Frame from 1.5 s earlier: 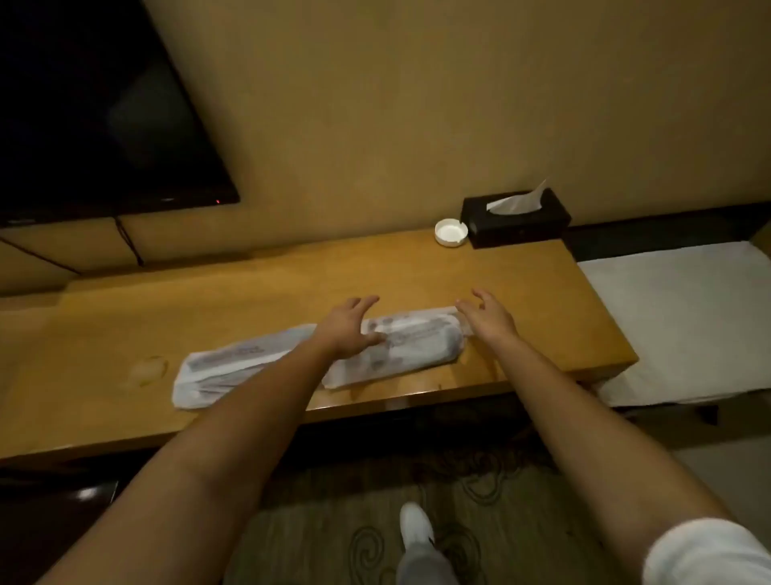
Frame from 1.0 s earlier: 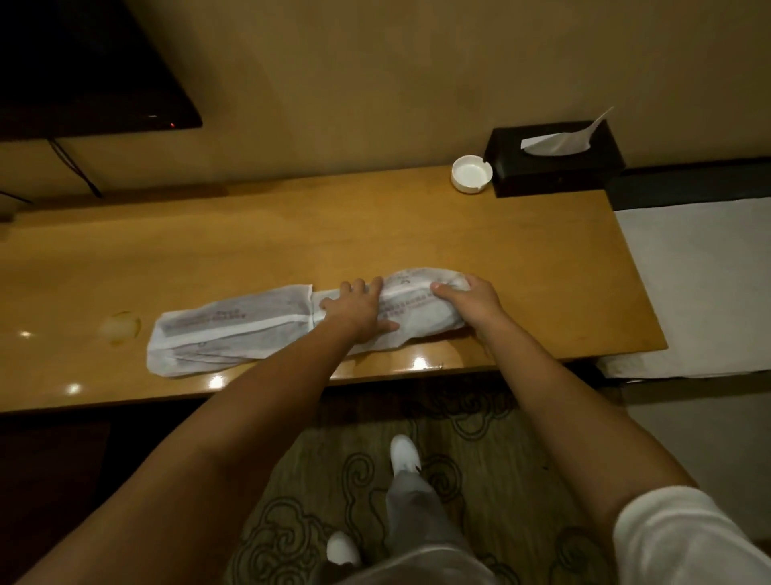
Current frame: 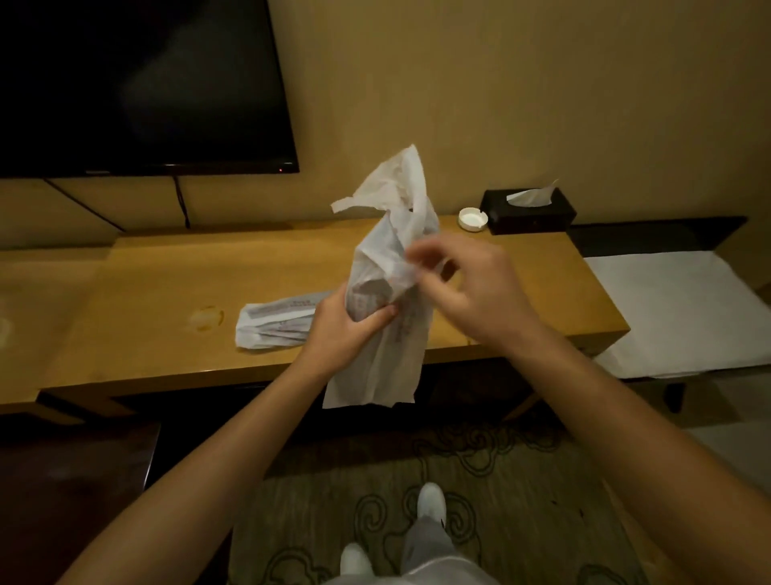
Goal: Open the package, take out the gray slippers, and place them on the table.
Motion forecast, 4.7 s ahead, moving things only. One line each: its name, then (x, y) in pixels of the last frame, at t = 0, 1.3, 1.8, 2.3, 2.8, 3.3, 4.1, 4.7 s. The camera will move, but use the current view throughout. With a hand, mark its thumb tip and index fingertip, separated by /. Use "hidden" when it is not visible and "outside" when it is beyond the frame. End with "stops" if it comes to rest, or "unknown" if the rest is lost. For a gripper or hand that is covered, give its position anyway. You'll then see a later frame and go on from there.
pair of gray slippers: hidden (325, 224) (416, 317) (394, 278) (441, 239) (414, 259) (425, 183) (444, 273)
white slipper bag: (385, 296) (354, 290) (368, 370) (355, 355) (279, 357) (441, 335) (488, 172) (479, 184)
white slipper bag with printed text: (279, 322) (279, 322) (279, 322) (279, 322) (279, 322) (279, 322) (279, 322) (306, 323)
left hand: (396, 308)/(381, 285) (337, 295)/(333, 272) (387, 346)/(388, 324) (372, 321)/(372, 297) (266, 318)/(266, 279) (386, 277)/(391, 280) (365, 235)/(370, 246) (327, 294)/(320, 293)
right hand: (416, 271)/(407, 258) (417, 301)/(409, 295) (359, 277)/(360, 280) (385, 294)/(395, 283) (447, 191)/(468, 176) (427, 196)/(410, 214) (491, 202)/(508, 204) (468, 280)/(478, 292)

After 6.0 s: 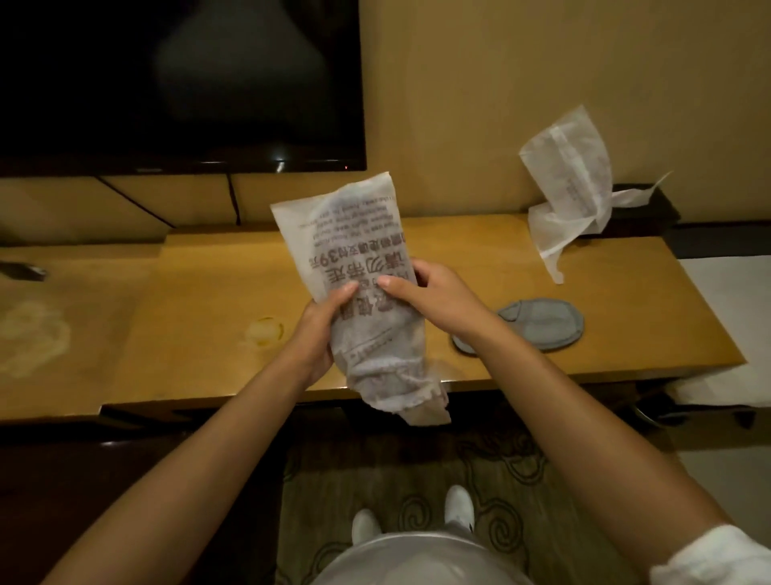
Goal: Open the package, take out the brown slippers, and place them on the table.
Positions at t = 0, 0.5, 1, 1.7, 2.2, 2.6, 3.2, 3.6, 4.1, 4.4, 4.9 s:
brown patterned slipper: hidden (429, 316) (452, 302) (453, 279) (402, 248) (428, 251) (467, 255) (452, 236) (378, 220) (381, 246) (385, 274)
white slipper bag with printed text: (365, 296) (377, 274) (414, 374) (401, 321) (405, 371) (404, 349) (375, 365) (328, 328) (383, 301) (431, 244) (448, 278)
left hand: (359, 287)/(365, 278) (350, 262)/(369, 299) (426, 349)/(431, 323) (427, 324)/(422, 297) (417, 298)/(413, 294) (446, 309)/(441, 273) (390, 328)/(389, 304) (319, 308)/(319, 297) (343, 212)/(377, 222) (363, 224)/(388, 228) (373, 254)/(389, 261)
right hand: (378, 277)/(375, 272) (408, 284)/(403, 272) (403, 269)/(399, 270) (432, 245)/(435, 275) (395, 304)/(396, 303) (413, 261)/(413, 248) (472, 181)/(484, 221) (550, 153)/(535, 188) (438, 255)/(443, 248) (419, 315)/(418, 283) (426, 274)/(418, 280)

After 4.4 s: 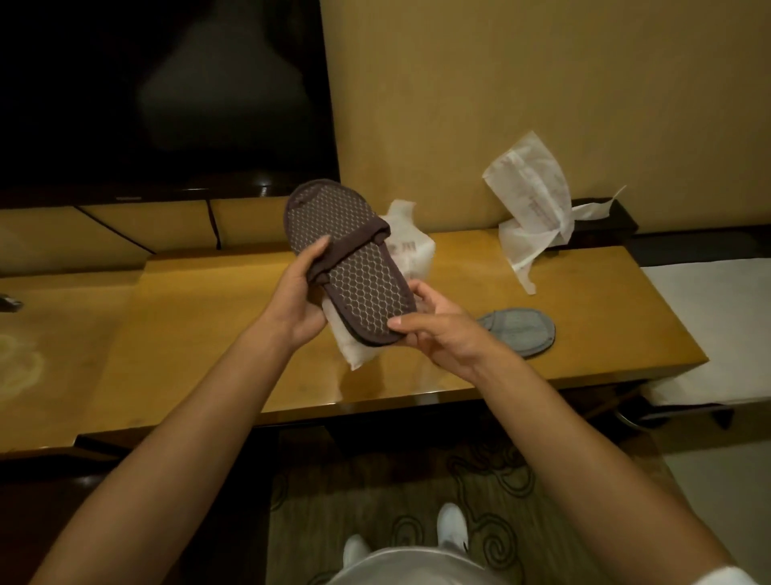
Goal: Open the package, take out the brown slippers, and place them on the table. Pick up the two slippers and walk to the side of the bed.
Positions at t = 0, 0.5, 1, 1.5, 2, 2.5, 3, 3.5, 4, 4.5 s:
pair of gray slippers: (511, 333) (511, 333) (511, 333) (511, 333) (497, 330) (465, 317) (358, 216) (250, 301) outside hidden
brown patterned slipper: (349, 262) (356, 289) (339, 351) (335, 354) (339, 355) (322, 364) (265, 345) (270, 363) outside hidden
white slipper bag with printed text: (401, 259) (423, 292) (476, 239) (526, 200) (501, 289) (501, 289) (501, 289) (501, 289) (501, 289) hidden
left hand: (332, 242)/(357, 245) (344, 270)/(361, 276) (337, 335)/(324, 341) (330, 336)/(298, 345) (339, 348)/(311, 352) (315, 345)/(294, 331) (251, 334)/(262, 328) (200, 316)/(266, 321) (147, 534)/(167, 496) unknown
right hand: (387, 325)/(386, 295) (395, 287)/(389, 294) (495, 225)/(495, 214) (551, 208)/(554, 220) (472, 341)/(454, 311) (446, 308)/(446, 301) (404, 292)/(391, 274) (324, 360)/(309, 329) (252, 502)/(235, 479) outside

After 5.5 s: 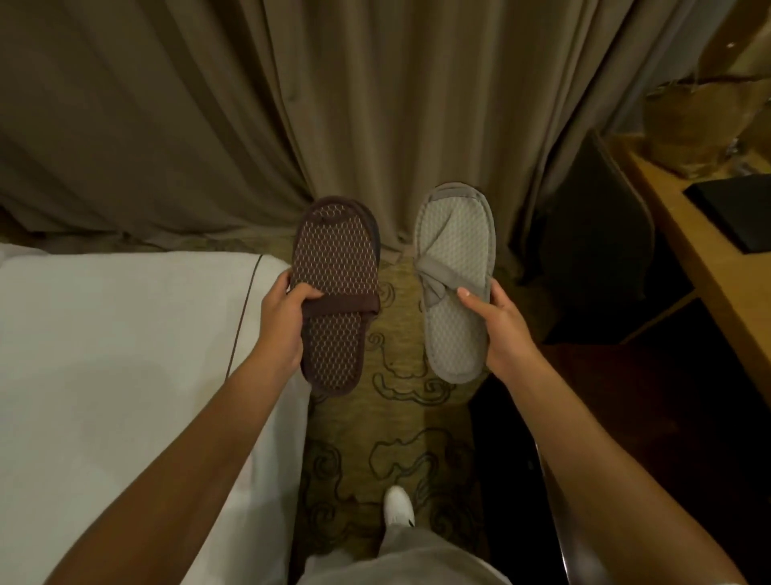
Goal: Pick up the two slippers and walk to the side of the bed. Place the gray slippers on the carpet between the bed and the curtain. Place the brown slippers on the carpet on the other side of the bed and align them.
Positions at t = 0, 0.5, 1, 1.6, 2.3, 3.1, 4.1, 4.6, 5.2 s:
pair of gray slippers: (455, 282) (374, 157) (326, 103) (231, 102) (162, 116) (164, 177) (159, 175) hidden hidden
brown patterned slipper: (335, 296) (297, 191) (258, 144) (227, 170) (220, 148) (213, 186) (201, 197) (164, 151) (155, 113)
brown patterned slipper: hidden hidden hidden hidden hidden (226, 169) (215, 178) (174, 155) (74, 100)
left hand: (317, 294)/(320, 271) (284, 182)/(283, 168) (247, 135)/(246, 125) (209, 119)/(224, 126) (172, 113)/(174, 136) (180, 172)/(177, 187) (156, 201)/(164, 205) (113, 154)/(131, 176) (153, 104)/(146, 123)
right hand: (456, 288)/(465, 267) (377, 163)/(382, 154) (328, 100)/(329, 101) (228, 86)/(229, 94) (159, 105)/(167, 111) (165, 168)/(181, 180) (165, 170)/(177, 183) (145, 107)/(134, 112) (103, 68)/(98, 102)

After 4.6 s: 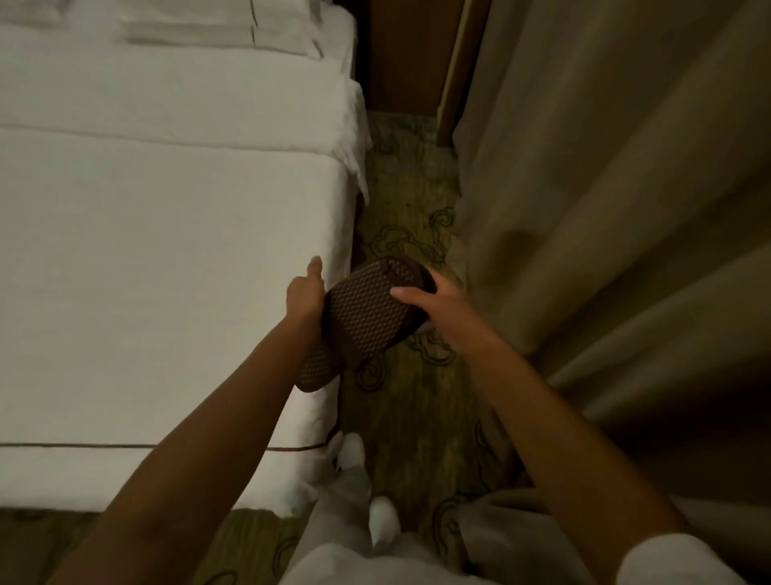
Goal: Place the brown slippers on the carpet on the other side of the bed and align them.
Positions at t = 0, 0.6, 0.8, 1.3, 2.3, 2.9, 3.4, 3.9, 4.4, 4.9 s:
brown patterned slipper: (359, 320) (187, 322) (64, 369) outside outside outside outside outside outside outside
brown patterned slipper: (350, 340) (125, 236) outside outside outside outside outside outside outside outside
left hand: (317, 257)/(321, 277) outside outside unknown
right hand: (388, 291)/(393, 268) outside outside unknown

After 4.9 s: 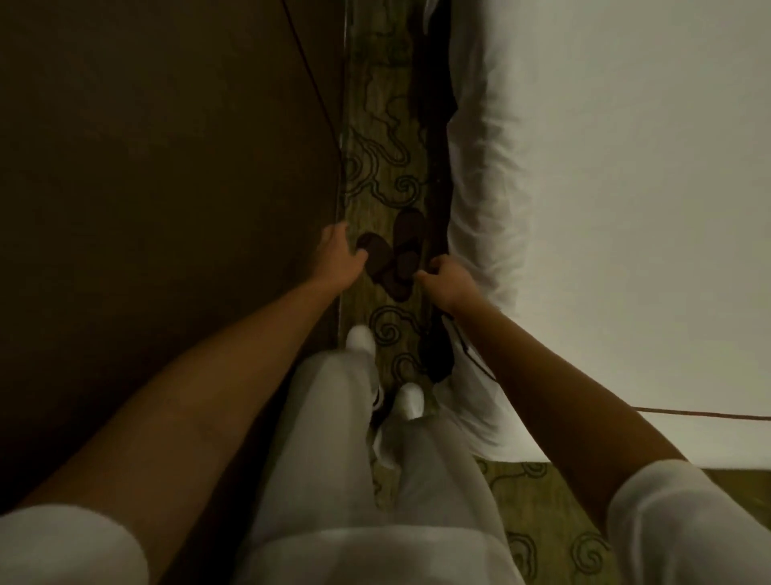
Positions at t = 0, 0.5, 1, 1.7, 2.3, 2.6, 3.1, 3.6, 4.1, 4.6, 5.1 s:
brown patterned slipper: (408, 245) (406, 247) (408, 244) (408, 244) (389, 233) stops
left hand: (362, 249)/(344, 222) (391, 254)/(384, 241) (401, 242)/(404, 227) (392, 245)/(402, 225) (381, 251)/(385, 217) (376, 244)/(376, 214) (382, 260)/(377, 243) (372, 281)/(385, 250) (384, 272)/(383, 243) (382, 273)/(375, 252) (378, 272)/(374, 249)
right hand: (413, 273)/(430, 270) (398, 268)/(409, 265) (394, 274)/(424, 263) (398, 272)/(423, 262) (417, 243)/(416, 228) (410, 243)/(424, 236) (390, 275)/(411, 257) (398, 277)/(401, 262) (414, 265)/(416, 247) (417, 259)/(424, 244) (410, 268)/(419, 249)

